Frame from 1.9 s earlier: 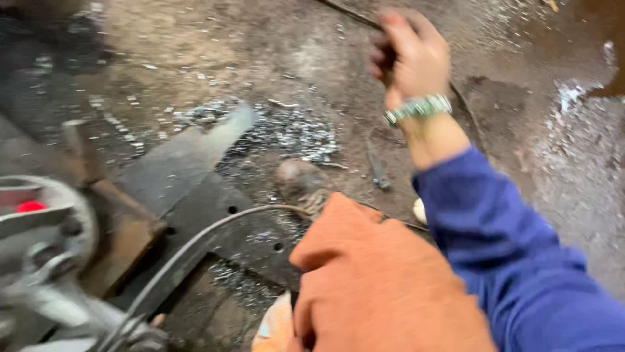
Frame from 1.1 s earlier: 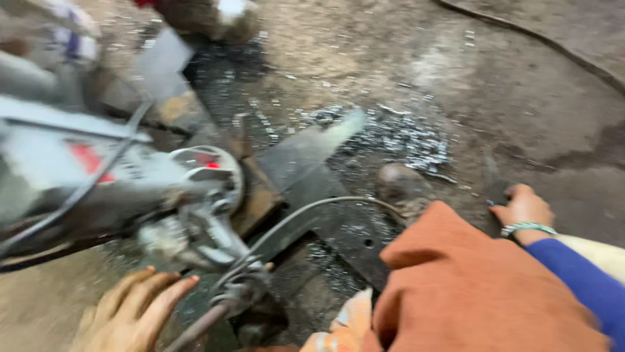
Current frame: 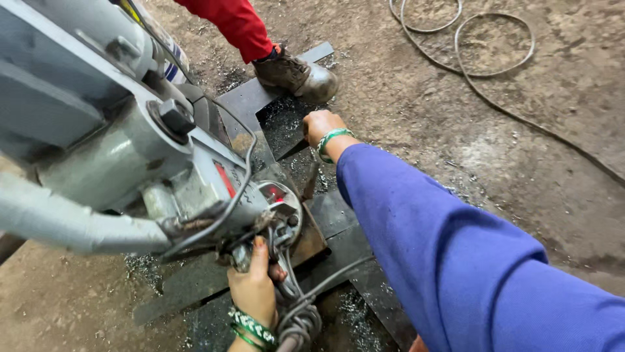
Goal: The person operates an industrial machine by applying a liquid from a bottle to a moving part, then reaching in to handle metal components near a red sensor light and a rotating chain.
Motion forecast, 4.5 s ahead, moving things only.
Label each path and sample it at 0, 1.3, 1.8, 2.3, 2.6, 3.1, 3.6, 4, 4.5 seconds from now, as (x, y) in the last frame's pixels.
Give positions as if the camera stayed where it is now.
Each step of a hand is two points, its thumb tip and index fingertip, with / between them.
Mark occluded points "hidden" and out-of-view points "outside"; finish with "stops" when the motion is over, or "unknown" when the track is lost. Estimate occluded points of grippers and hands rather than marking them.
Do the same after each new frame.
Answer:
flat tapered metal wedge: (294, 149) (343, 130) (356, 167) (363, 228) stops
plastic bottle with green cap: outside outside outside outside outside outside outside outside (608, 316)
left hand: (260, 240)/(268, 244) (258, 237)/(257, 250) (254, 239)/(253, 250) (254, 242)/(254, 251) (256, 241)/(261, 250) (252, 220)/(257, 225) (254, 223)/(260, 226) (258, 225)/(261, 235) (253, 232)/(265, 242)
right hand: (310, 133)/(309, 130) (338, 103)/(343, 107) (344, 152)/(345, 148) (366, 174)/(351, 166) (418, 149)/(410, 132) outside outside outside (493, 306)/(470, 300)

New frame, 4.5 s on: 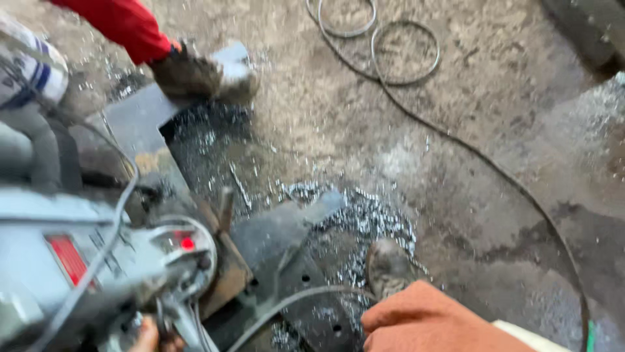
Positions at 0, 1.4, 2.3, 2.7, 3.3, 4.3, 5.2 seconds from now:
plastic bottle with green cap: (527, 337) outside (260, 172) (254, 168) (251, 173) (245, 180) (249, 181)
left hand: (152, 285)/(170, 293) (176, 317)/(166, 317) (199, 299)/(200, 294) (204, 309)/(204, 303) (202, 316)/(198, 309) (179, 329)/(172, 321) (178, 331)/(169, 318)
right hand: outside outside (265, 182)/(257, 163) (248, 183)/(248, 165) (244, 191)/(247, 170) (249, 192)/(246, 174) (242, 200)/(248, 177)

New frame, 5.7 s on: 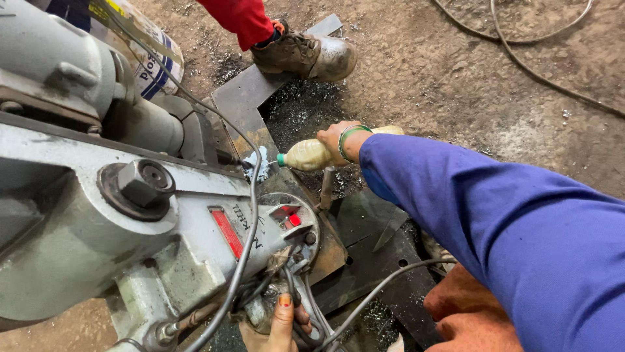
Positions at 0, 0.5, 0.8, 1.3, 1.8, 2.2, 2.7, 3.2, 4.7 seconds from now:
plastic bottle with green cap: (335, 149) (336, 148) (335, 150) (315, 131) (332, 118) (345, 105) (330, 115) (340, 96) (351, 117)
left hand: (286, 295)/(270, 284) (287, 295)/(271, 284) (287, 297)/(273, 284) (287, 297)/(272, 288) (288, 295)/(279, 285) (289, 295)/(278, 286) (287, 297)/(282, 290) (287, 296)/(278, 285) (283, 292)/(283, 290)
right hand: (326, 168)/(328, 145) (337, 163)/(331, 144) (333, 163)/(330, 143) (315, 151)/(317, 117) (330, 137)/(334, 99) (341, 125)/(348, 87) (330, 133)/(331, 101) (343, 116)/(345, 74) (361, 136)/(352, 91)

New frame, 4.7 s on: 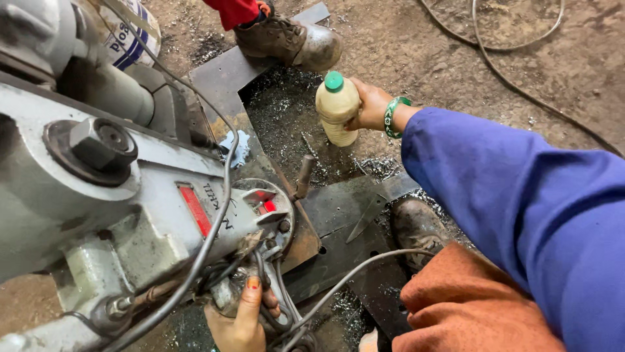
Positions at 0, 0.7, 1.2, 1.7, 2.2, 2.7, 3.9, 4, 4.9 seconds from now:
flat tapered metal wedge: (365, 219) (365, 219) (365, 221) (364, 221) (351, 163) (331, 158) (327, 155) (327, 155) (341, 157)
short rusty metal lever: (304, 176) (304, 176) (304, 176) (304, 176) (304, 176) (304, 176) (304, 176) (304, 176) (320, 183)
right hand: (346, 130)/(341, 83) (387, 204)/(374, 188) (387, 199)/(375, 192) (388, 199)/(375, 194) (374, 174)/(382, 167) (345, 167)/(347, 153) (336, 153)/(342, 150) (337, 151)/(341, 147) (345, 157)/(343, 153)

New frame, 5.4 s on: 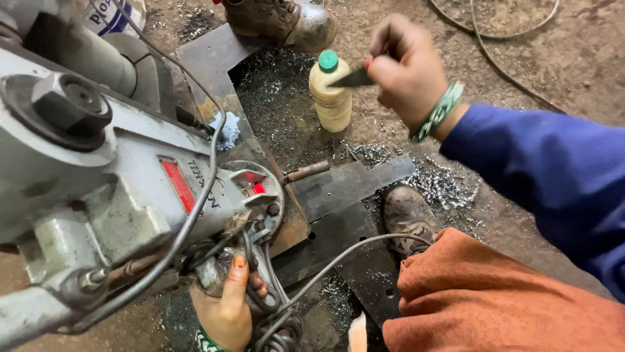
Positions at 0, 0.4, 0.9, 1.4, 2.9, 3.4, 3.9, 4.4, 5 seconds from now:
flat tapered metal wedge: (357, 77) (340, 160) (354, 142) (366, 120) (388, 116) stops
short rusty metal lever: (308, 172) (308, 172) (308, 172) (308, 172) (297, 162) (289, 163) (278, 169) stops
right hand: (374, 75)/(371, 71) (337, 149)/(331, 147) (362, 143)/(354, 137) (374, 110)/(372, 107) (298, 144)/(300, 136) (287, 153)/(282, 140) (272, 164)/(264, 152) (301, 153)/(285, 152) (344, 163)/(343, 158)

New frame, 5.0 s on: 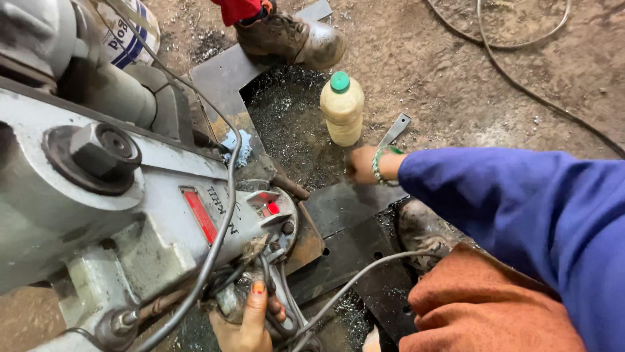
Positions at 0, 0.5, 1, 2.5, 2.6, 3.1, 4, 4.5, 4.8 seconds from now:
left hand: (258, 284)/(249, 275) (257, 284)/(253, 277) (238, 285)/(239, 290) (238, 274)/(260, 286) (240, 275)/(260, 288) (236, 281)/(262, 292) (235, 278)/(259, 286) stops
right hand: (354, 175)/(352, 171) (366, 165)/(371, 156) (357, 169)/(357, 162) (284, 212)/(276, 202) (281, 220)/(273, 209) (278, 219)/(272, 208) (278, 221)/(268, 205) stops

